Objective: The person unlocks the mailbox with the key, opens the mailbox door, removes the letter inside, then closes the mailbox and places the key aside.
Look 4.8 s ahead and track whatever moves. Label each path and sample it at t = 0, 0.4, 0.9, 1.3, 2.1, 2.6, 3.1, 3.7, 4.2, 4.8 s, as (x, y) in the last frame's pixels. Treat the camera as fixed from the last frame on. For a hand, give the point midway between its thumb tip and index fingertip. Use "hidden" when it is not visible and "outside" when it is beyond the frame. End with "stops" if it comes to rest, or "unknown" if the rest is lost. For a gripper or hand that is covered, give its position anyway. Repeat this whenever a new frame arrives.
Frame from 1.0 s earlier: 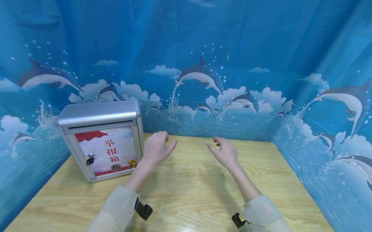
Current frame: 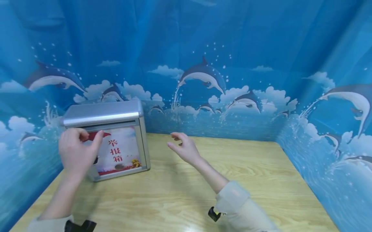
silver mailbox: (109, 140) (109, 140) (109, 140) (108, 141) (108, 141) (108, 140) (109, 141) (110, 142) (117, 134) (128, 131)
black-headed keys: (94, 160) (94, 160) (94, 160) (94, 160) (94, 160) (94, 160) (94, 160) (96, 162) (104, 155) (114, 152)
left hand: (92, 134) (64, 129) (72, 136) (85, 135) (87, 135) (87, 135) (88, 135) (89, 134) (96, 128) (107, 126)
right hand: (168, 138) (158, 137) (149, 135) (141, 138) (138, 139) (137, 137) (138, 137) (139, 137) (146, 131) (157, 128)

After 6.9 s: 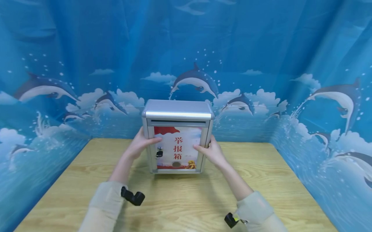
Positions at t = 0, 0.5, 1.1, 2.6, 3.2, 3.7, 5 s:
silver mailbox: (178, 137) (191, 138) (201, 141) (208, 142) stops
black-headed keys: (159, 153) (173, 154) (183, 156) (191, 156) stops
left hand: (157, 130) (169, 131) (178, 134) (183, 132) (178, 119) (190, 121) (191, 120)
right hand: (199, 140) (212, 141) (219, 144) (226, 147) (233, 152) (220, 160) (188, 158)

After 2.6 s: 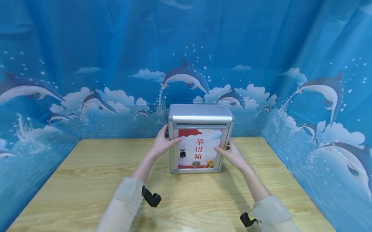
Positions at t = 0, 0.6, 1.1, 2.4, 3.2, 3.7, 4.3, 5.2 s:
black-headed keys: (183, 154) (183, 154) (183, 154) (182, 153) (183, 152) (182, 153) (183, 154) (190, 166)
left hand: (174, 130) (169, 117) (181, 119) stops
right hand: (218, 143) (225, 148) (212, 156) (181, 156) (183, 155) (182, 154) (182, 155) (189, 170)

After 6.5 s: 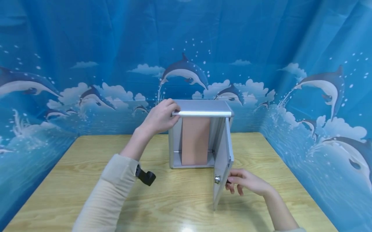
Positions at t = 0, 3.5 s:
left hand: (180, 114) (195, 137)
right hand: (228, 182) (248, 177)

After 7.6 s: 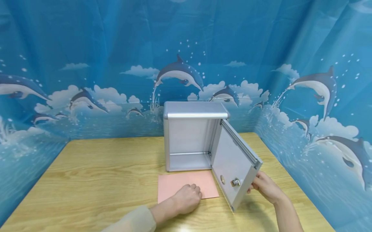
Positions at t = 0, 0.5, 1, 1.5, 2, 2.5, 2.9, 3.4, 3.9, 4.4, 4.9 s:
black-headed keys: hidden hidden hidden hidden hidden hidden (232, 186) (218, 183) (205, 179) (191, 170) (184, 162)
left hand: (196, 198) (195, 200) (197, 186) (190, 147) (175, 117) stops
right hand: (244, 177) (244, 177) (243, 178) (241, 180) (240, 182) (237, 182) (230, 182) (218, 182) (203, 179) (190, 171) (182, 164)

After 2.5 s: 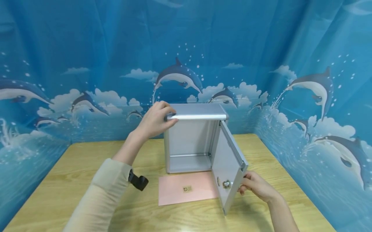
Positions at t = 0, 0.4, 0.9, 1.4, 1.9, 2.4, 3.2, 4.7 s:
black-headed keys: hidden (231, 187) (217, 184) (204, 179) (191, 171) (184, 163) (179, 154) (178, 154)
right hand: (236, 183) (229, 182) (217, 183) (202, 180) (190, 172) (182, 165) (177, 159) (177, 155)

